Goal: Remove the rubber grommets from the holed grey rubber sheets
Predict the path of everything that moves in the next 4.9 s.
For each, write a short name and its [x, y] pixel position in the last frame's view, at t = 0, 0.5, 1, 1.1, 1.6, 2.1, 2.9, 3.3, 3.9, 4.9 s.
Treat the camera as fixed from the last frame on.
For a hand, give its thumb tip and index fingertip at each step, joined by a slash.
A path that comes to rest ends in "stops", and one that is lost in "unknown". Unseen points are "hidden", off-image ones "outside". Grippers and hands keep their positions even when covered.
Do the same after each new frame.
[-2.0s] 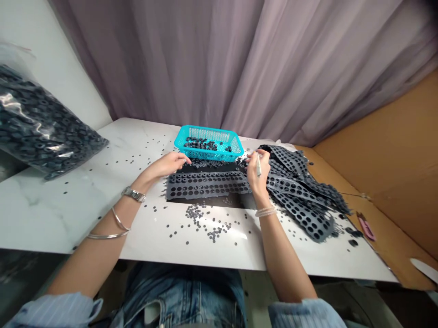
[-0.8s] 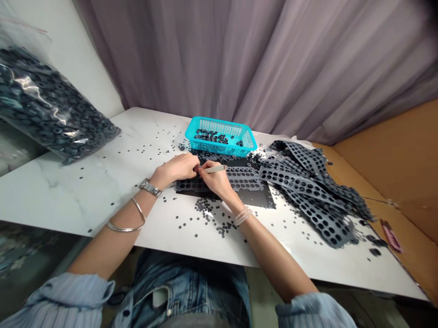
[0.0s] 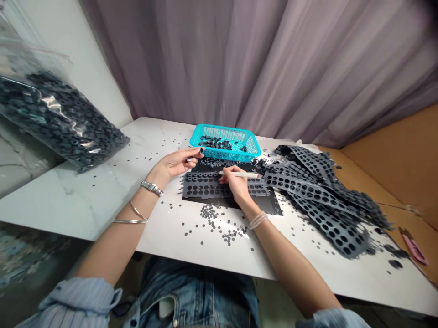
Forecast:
white pen-shaped picking tool: [240, 174] [251, 174] [244, 173] [241, 174] [228, 176] [222, 178] [236, 173] [234, 173] [222, 177] [215, 177]
small black rubber grommets: hidden hidden hidden hidden hidden hidden [207, 163] [207, 161] [194, 168] [200, 176]
left hand: [201, 151]/[202, 150] [198, 143]/[200, 146] [216, 112]/[217, 118] [214, 134]/[215, 134] [202, 179]/[206, 177] [203, 178]/[203, 181] [205, 164]/[208, 161] [204, 160]/[205, 161] [203, 167]/[199, 168] [196, 178]/[199, 180]
right hand: [224, 168]/[226, 173] [234, 167]/[236, 173] [227, 167]/[228, 173] [222, 168]/[223, 174] [212, 175]/[213, 180] [210, 176]/[211, 183] [218, 167]/[220, 173] [216, 169]/[219, 174] [205, 175]/[207, 180] [205, 177]/[206, 183]

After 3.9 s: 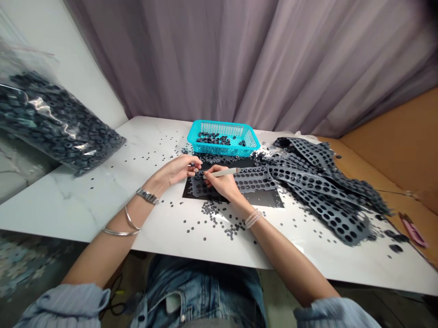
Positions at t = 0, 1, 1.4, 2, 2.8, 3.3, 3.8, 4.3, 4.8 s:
white pen-shaped picking tool: [221, 173] [214, 173] [220, 172] [228, 169] [209, 183] [265, 156] [281, 167] [274, 170] [269, 169]
holed grey rubber sheet: [233, 181] [233, 181] [235, 180] [235, 180] [235, 180] [232, 180] [226, 182] [220, 184] [220, 185]
small black rubber grommets: [192, 165] [199, 174] [180, 156] [197, 157] hidden hidden hidden hidden hidden
left hand: [202, 164]/[198, 165] [196, 176]/[199, 178] [195, 162]/[194, 160] [198, 153]/[201, 153] [209, 105]/[203, 104] [203, 175]/[202, 175] unknown
right hand: [205, 172]/[207, 176] [205, 174]/[205, 180] [205, 171]/[206, 176] [209, 171]/[211, 175] [193, 189]/[196, 193] [242, 157]/[245, 162] [261, 165]/[265, 169] [259, 170]/[259, 174] [258, 171]/[257, 175]

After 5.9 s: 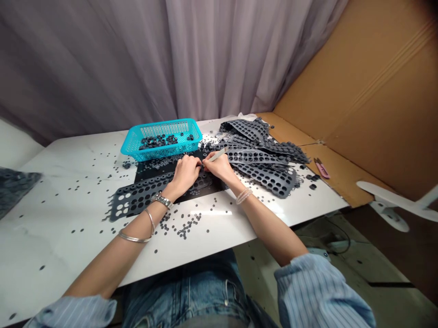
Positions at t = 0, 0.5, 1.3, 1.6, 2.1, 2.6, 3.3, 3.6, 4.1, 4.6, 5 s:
white pen-shaped picking tool: [216, 157] [215, 157] [219, 154] [224, 152] [224, 152] [223, 153] [235, 148] [230, 150] [213, 158] stops
left hand: [199, 166]/[201, 167] [199, 165]/[201, 169] [193, 150]/[194, 148] [194, 148]/[195, 146] [195, 147]/[199, 143] [196, 147]/[198, 144] [211, 136]/[210, 132] [204, 151]/[206, 141] [194, 167]/[198, 166] [193, 165]/[197, 168] [184, 145]/[183, 145]
right hand: [206, 161]/[205, 164] [204, 161]/[204, 164] [208, 154]/[208, 159] [211, 150]/[212, 156] [210, 150]/[211, 156] [209, 150]/[211, 156] [222, 143]/[221, 149] [214, 147]/[215, 152] [201, 160]/[201, 165] stops

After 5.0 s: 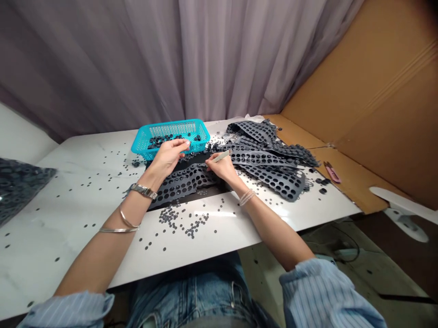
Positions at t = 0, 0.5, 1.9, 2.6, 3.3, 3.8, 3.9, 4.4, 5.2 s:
white pen-shaped picking tool: [219, 158] [230, 152] [215, 159] [230, 152] [224, 155] [217, 160] [216, 160] [212, 159] [225, 152]
handful of black rubber grommets: [188, 143] [199, 150] hidden [198, 150] [192, 156] hidden hidden hidden [191, 158]
left hand: [192, 145]/[192, 145] [195, 150]/[198, 147] [201, 166]/[203, 169] [196, 150]/[199, 147] [193, 152]/[197, 143] [194, 161]/[200, 161] [198, 164]/[200, 164] [197, 167]/[200, 169] [196, 152]/[198, 149]
right hand: [208, 161]/[208, 165] [215, 151]/[216, 156] [206, 163]/[205, 167] [213, 151]/[214, 156] [208, 156]/[210, 160] [204, 162]/[205, 167] [203, 163]/[204, 168] [203, 164]/[202, 167] [211, 151]/[211, 156]

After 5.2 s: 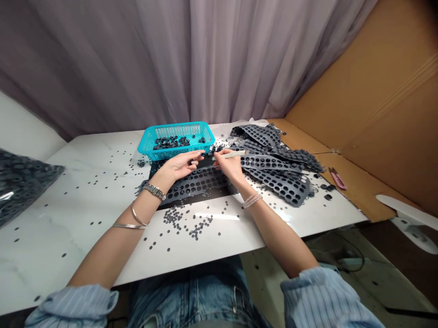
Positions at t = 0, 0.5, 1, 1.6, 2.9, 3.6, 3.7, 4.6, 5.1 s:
white pen-shaped picking tool: [230, 155] [230, 156] [224, 160] [218, 163] [224, 159] [218, 163] [216, 163] [210, 163] [225, 157]
handful of black rubber grommets: [196, 159] [196, 156] [189, 155] hidden [194, 156] [185, 157] [185, 157] [184, 160] [184, 161]
left hand: [201, 154]/[203, 152] [198, 148]/[200, 150] [192, 148]/[191, 146] [201, 170]/[202, 169] [196, 151]/[198, 150] [190, 151]/[193, 149] [195, 155]/[195, 156] [195, 171]/[195, 171] [192, 156]/[193, 153]
right hand: [215, 153]/[216, 159] [214, 154]/[215, 160] [209, 161]/[210, 165] [205, 165]/[206, 170] [210, 157]/[210, 163] [203, 164]/[205, 169] [202, 165]/[204, 171] [200, 167]/[201, 171] [209, 154]/[210, 160]

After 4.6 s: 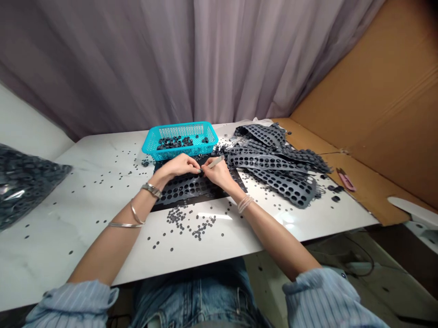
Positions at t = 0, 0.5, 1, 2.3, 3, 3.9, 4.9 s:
white pen-shaped picking tool: [214, 163] [228, 157] [226, 158] [213, 166] [220, 161] [223, 161] [213, 164]
handful of black rubber grommets: [188, 159] [187, 161] [188, 156] hidden [179, 163] hidden hidden
left hand: [198, 171]/[199, 171] [195, 156]/[196, 152] [193, 145]/[195, 147] [194, 173]/[197, 171] [187, 154]/[186, 156] [170, 113]/[169, 121] [191, 174]/[196, 170]
right hand: [204, 167]/[204, 171] [213, 154]/[214, 160] [210, 155]/[212, 161] [200, 168]/[202, 173] [206, 161]/[207, 166] [210, 160]/[211, 166] [198, 167]/[200, 171]

